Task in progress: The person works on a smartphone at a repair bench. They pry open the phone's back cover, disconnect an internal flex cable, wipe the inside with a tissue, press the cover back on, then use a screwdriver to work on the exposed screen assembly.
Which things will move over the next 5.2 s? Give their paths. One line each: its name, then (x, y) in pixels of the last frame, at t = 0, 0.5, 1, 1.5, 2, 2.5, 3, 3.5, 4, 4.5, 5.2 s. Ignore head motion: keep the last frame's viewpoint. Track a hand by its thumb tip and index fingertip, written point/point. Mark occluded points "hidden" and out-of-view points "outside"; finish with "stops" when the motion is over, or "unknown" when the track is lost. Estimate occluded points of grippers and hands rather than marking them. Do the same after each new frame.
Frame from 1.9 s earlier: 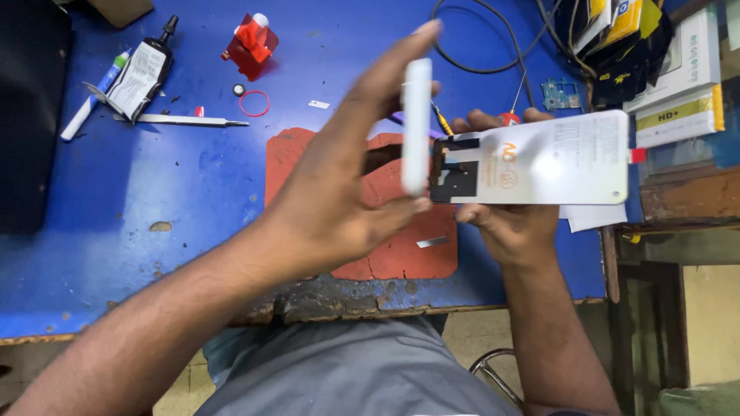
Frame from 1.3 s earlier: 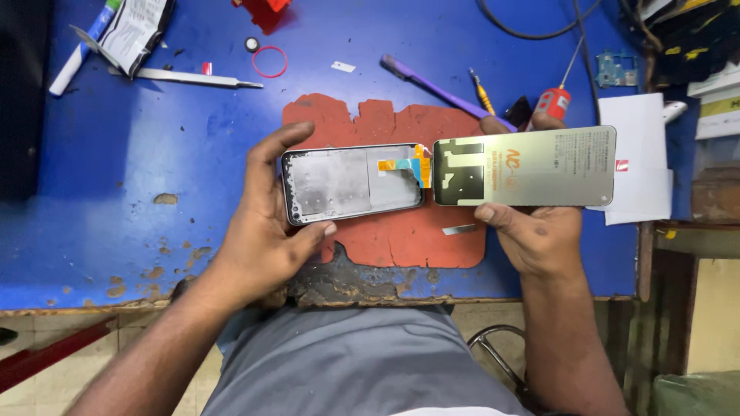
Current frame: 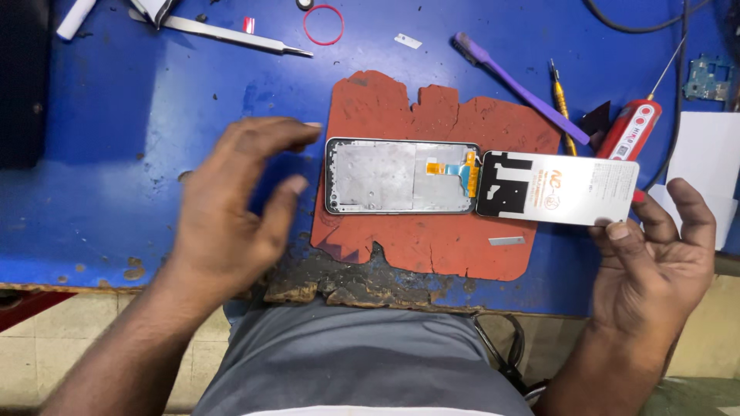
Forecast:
phone display panel: (556, 188) (553, 188) (550, 190) (550, 190) (575, 191) (558, 184) (546, 187) (540, 181) stops
red electric screwdriver tool: (628, 134) (628, 134) (628, 134) (628, 134) (623, 129) outside (644, 267) (463, 271) (410, 305) (376, 350) (438, 287)
left hand: (304, 176)/(310, 128) (244, 159)/(264, 164) (222, 140)/(232, 132) (258, 140)/(262, 132) (535, 225)/(589, 173) (524, 200)/(620, 150) (535, 210)/(568, 157) (414, 196)/(422, 190) (320, 271)/(324, 252) (224, 321)/(223, 309) (293, 258)/(297, 238)
right hand: (617, 219)/(679, 184) (638, 219)/(673, 199) (666, 254)/(665, 247) (624, 113)/(691, 67) (612, 105)/(687, 64) outside (666, 284)/(678, 218) (452, 285)/(450, 229) (396, 336)/(386, 278) (358, 393)/(348, 320) (415, 309)/(425, 255)

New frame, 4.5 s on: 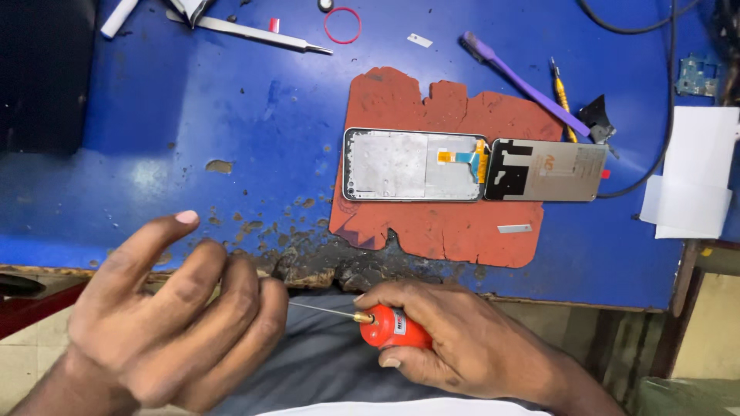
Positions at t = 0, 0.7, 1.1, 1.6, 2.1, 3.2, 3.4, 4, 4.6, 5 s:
red electric screwdriver tool: (395, 328) (453, 269) (483, 248) (482, 247) (485, 241) (490, 233) (488, 231) (483, 229) (475, 228) (499, 231)
left hand: (262, 285)/(260, 274) (320, 233)/(326, 212) (379, 218)/(395, 149) (370, 199)/(396, 143) (370, 201)/(397, 142) (369, 199)/(389, 132) (374, 201)/(378, 127) (378, 200)/(374, 125) (374, 200)/(372, 124) (369, 203)/(376, 134)
right hand: (382, 364)/(369, 299) (431, 289)/(441, 237) (467, 255)/(481, 215) (468, 255)/(480, 214) (474, 248)/(479, 207) (482, 239)/(484, 198) (482, 238)/(483, 196) (474, 236)/(475, 194) (471, 235)/(473, 195) (489, 240)/(495, 195)

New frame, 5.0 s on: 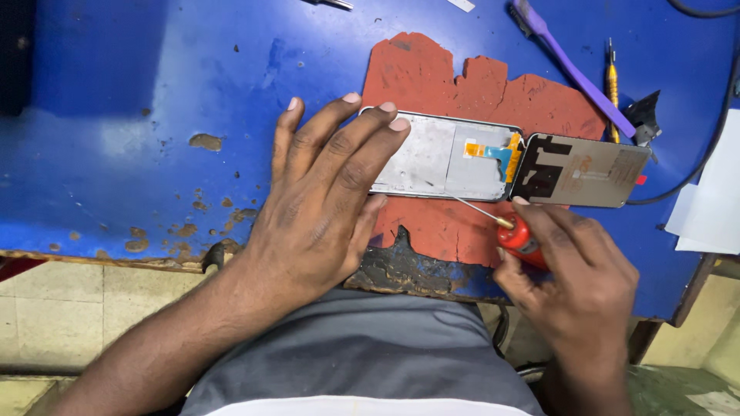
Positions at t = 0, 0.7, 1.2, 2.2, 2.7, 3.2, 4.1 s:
red electric screwdriver tool: (520, 239) (505, 241) (563, 236) (525, 213) (503, 196) (472, 181) (462, 185)
left hand: (378, 201)/(398, 126) (372, 198)/(395, 129) (386, 261)/(393, 261) (362, 194)/(356, 115) (362, 195)/(354, 102) stops
right hand: (508, 248)/(523, 201) (493, 245)/(505, 202) (534, 237)/(567, 200) (510, 219)/(535, 170) (492, 205)/(511, 154) (468, 189)/(480, 136) (455, 194)/(465, 142)

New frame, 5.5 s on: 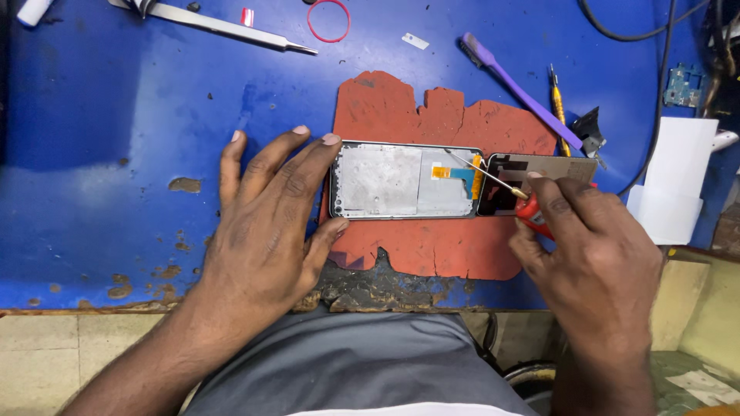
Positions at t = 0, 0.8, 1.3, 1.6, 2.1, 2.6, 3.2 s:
red electric screwdriver tool: (533, 214) (475, 195) (450, 194) (447, 193) (450, 190) (491, 184) (477, 199)
right hand: (526, 222)/(541, 175) (477, 206)/(478, 161) (457, 203)/(453, 159) (453, 200)/(449, 155) (456, 199)/(453, 152) (486, 197)/(492, 147) (480, 202)/(477, 158)

